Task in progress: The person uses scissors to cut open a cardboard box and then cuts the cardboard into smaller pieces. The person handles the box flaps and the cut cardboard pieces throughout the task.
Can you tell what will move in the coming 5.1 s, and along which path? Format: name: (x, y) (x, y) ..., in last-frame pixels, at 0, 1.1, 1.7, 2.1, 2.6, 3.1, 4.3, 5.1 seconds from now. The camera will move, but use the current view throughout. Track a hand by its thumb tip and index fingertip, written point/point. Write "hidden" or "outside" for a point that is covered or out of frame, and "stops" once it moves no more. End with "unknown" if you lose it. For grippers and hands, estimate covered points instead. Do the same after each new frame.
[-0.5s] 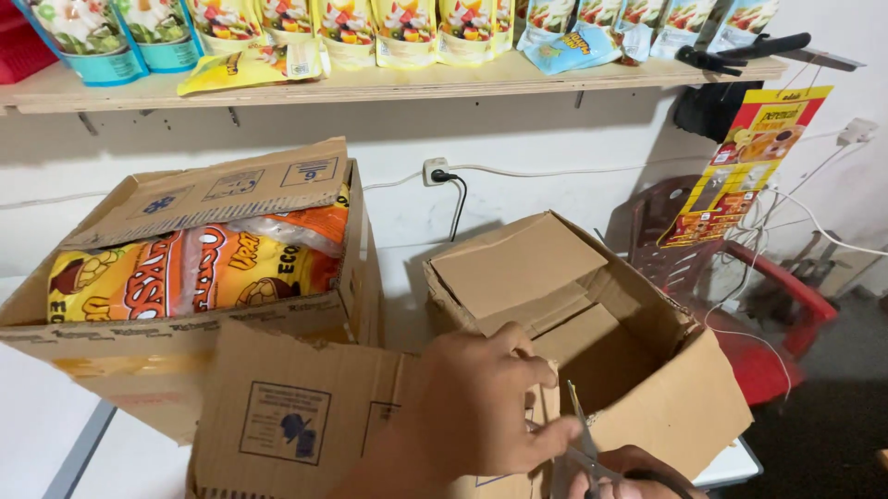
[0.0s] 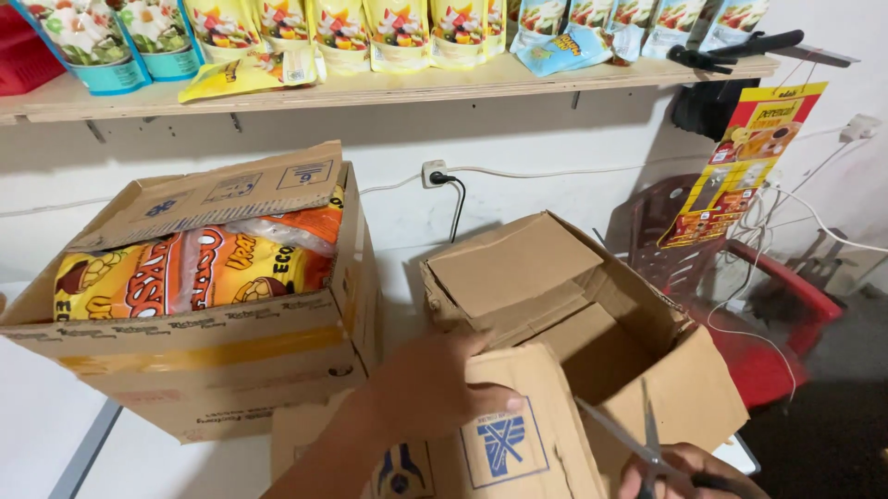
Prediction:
black-handled scissors: (655, 460) (699, 374) (614, 421) (622, 420) (617, 428) (647, 422) (643, 395) (633, 390)
rectangular cardboard sheet: (444, 444) (466, 343) (453, 307) (455, 305) (439, 306) (452, 305) (453, 319) (438, 339)
left hand: (519, 403)/(499, 355) (597, 430)/(589, 397) (573, 381)/(581, 389) (577, 380)/(585, 387) (573, 387)/(578, 401) (592, 400)/(599, 415) (595, 421)/(600, 418) (582, 444)/(564, 389)
right hand: (700, 477)/(637, 462) (651, 371)/(658, 368) (596, 448)/(580, 426) (599, 443)/(590, 422) (582, 429)/(582, 429) (605, 416)/(598, 405) (604, 390)/(613, 353) (602, 389)/(596, 396)

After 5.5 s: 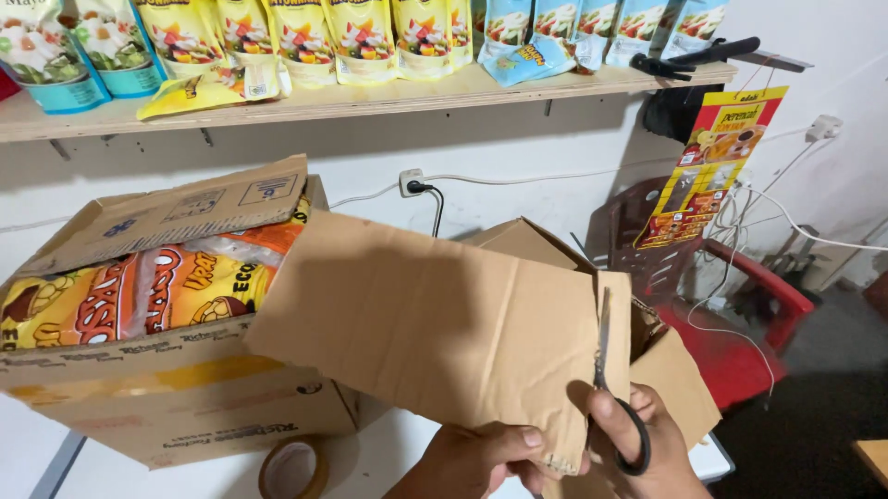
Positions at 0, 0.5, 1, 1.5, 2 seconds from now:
black-handled scissors: (601, 381) (608, 402) (563, 351) (542, 372) hidden
rectangular cardboard sheet: (433, 333) (480, 197) (460, 238) (468, 263) (490, 204)
narrow cardboard strip: (615, 340) (603, 358) (589, 383) (576, 407) (564, 431)
left hand: (537, 432)/(551, 386) (450, 313)/(458, 327) (514, 328)/(517, 340) (533, 335)/(536, 358) (543, 337)/(540, 359)
right hand: (593, 400)/(582, 415) (616, 419)/(602, 419) (555, 364)/(568, 343) (537, 366)/(547, 332) (526, 388)/(527, 345)

